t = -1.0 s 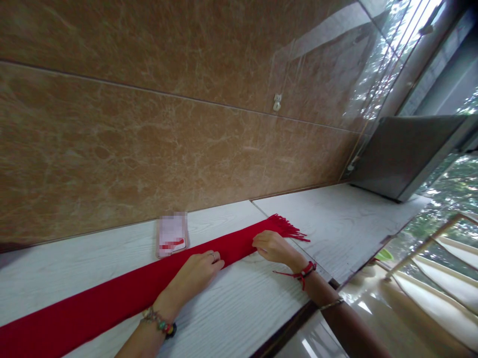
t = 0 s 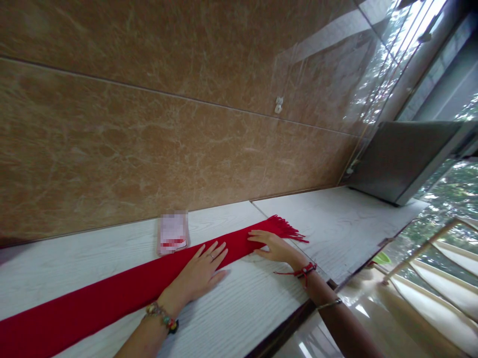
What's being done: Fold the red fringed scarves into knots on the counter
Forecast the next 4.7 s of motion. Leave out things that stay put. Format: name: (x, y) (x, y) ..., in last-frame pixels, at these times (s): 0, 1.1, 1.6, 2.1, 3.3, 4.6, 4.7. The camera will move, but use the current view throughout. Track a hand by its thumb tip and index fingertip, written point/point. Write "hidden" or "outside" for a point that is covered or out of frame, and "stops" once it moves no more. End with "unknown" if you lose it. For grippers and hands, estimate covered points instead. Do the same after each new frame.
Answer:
left hand: (226, 273)/(229, 251) (216, 267)/(218, 281) (211, 256)/(215, 265) (208, 266)/(216, 253) outside/(34, 327) (81, 329)/(96, 299) (64, 331)/(81, 300)
right hand: (256, 250)/(247, 240) (223, 244)/(220, 231) (274, 232)/(268, 225) (242, 245)/(238, 232) (177, 282)/(172, 266) (159, 312)/(146, 294) (170, 294)/(160, 277)

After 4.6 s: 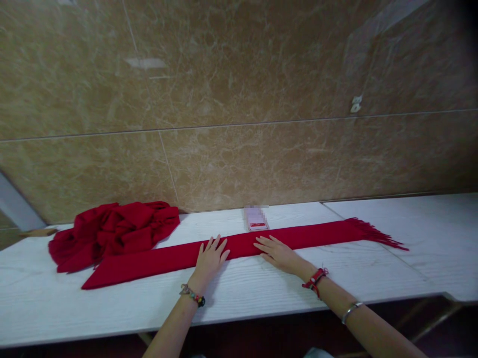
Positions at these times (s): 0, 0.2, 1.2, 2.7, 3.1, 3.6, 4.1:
left hand: (227, 250)/(227, 240) (221, 248)/(222, 238) (152, 267)/(152, 254) (229, 249)/(229, 239) (284, 243)/(279, 232) (323, 249)/(316, 234) (290, 252)/(289, 240)
right hand: (262, 255)/(253, 244) (267, 247)/(259, 237) (227, 263)/(225, 247) (276, 249)/(272, 234) (298, 236)/(293, 224) (353, 224)/(344, 220) (327, 239)/(317, 230)

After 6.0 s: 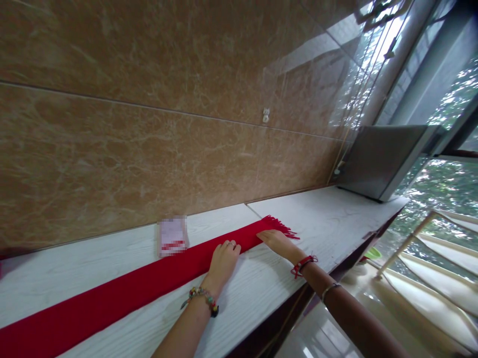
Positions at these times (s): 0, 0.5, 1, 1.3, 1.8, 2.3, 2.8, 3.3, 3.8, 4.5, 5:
red fringed scarf folded into a strip: (164, 274) (164, 274) (164, 274) (164, 274) (164, 274) (164, 274) (164, 274) (164, 274) (164, 274) (158, 283) (151, 289)
left hand: (234, 252)/(239, 250) (235, 255)/(241, 253) (240, 259)/(243, 253) (236, 254)/(235, 242) (230, 258)/(229, 246) (165, 315)/(170, 286) outside outside outside outside outside

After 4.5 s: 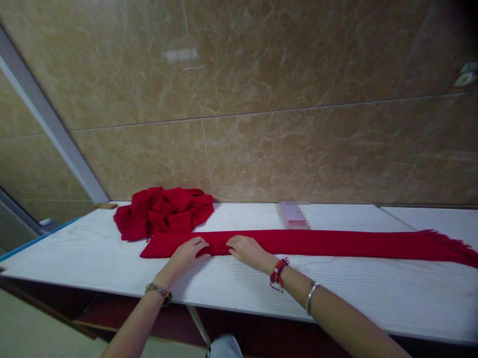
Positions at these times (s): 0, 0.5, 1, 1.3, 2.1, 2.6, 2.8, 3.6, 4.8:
left hand: (206, 252)/(209, 245) (201, 251)/(208, 248) (198, 255)/(203, 253) (200, 254)/(203, 252) (188, 247)/(188, 235) (185, 246)/(182, 235) (186, 245)/(182, 235) unknown
right hand: (229, 251)/(225, 246) (220, 252)/(220, 253) (223, 255)/(222, 257) (223, 254)/(221, 255) (209, 266)/(203, 251) (202, 252)/(202, 238) (227, 251)/(227, 236) (298, 250)/(291, 235) (410, 242)/(395, 235)

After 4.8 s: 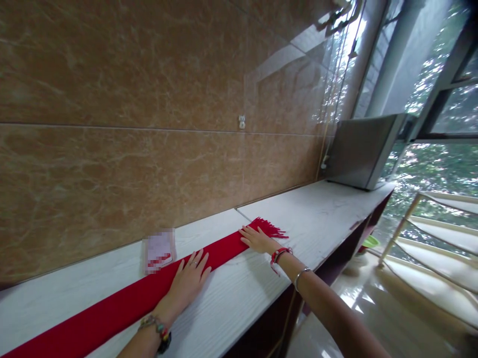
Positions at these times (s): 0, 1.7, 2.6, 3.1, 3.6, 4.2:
red fringed scarf folded into a strip: (155, 288) (147, 295) (140, 273) (136, 262) (144, 292) (147, 289)
left hand: (209, 270)/(208, 256) (198, 289)/(201, 271) unknown

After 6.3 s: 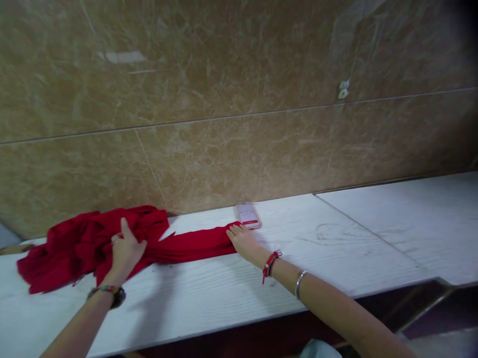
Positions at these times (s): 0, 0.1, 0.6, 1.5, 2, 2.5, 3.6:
red fringed scarf folded into a strip: (228, 240) (227, 241) (232, 233) (239, 184) (233, 234) (237, 240) (225, 241)
left hand: (150, 235)/(131, 217) (181, 243)/(177, 224) (202, 229)/(209, 221) (166, 191)/(172, 184) (178, 237)/(178, 239) (183, 241)/(174, 244) (294, 243)/(293, 229)
right hand: (233, 237)/(228, 233) (230, 240)/(225, 236) (243, 234)/(237, 222) (310, 176)/(302, 171) (296, 214)/(292, 213) (304, 214)/(300, 214) (350, 231)/(324, 218)

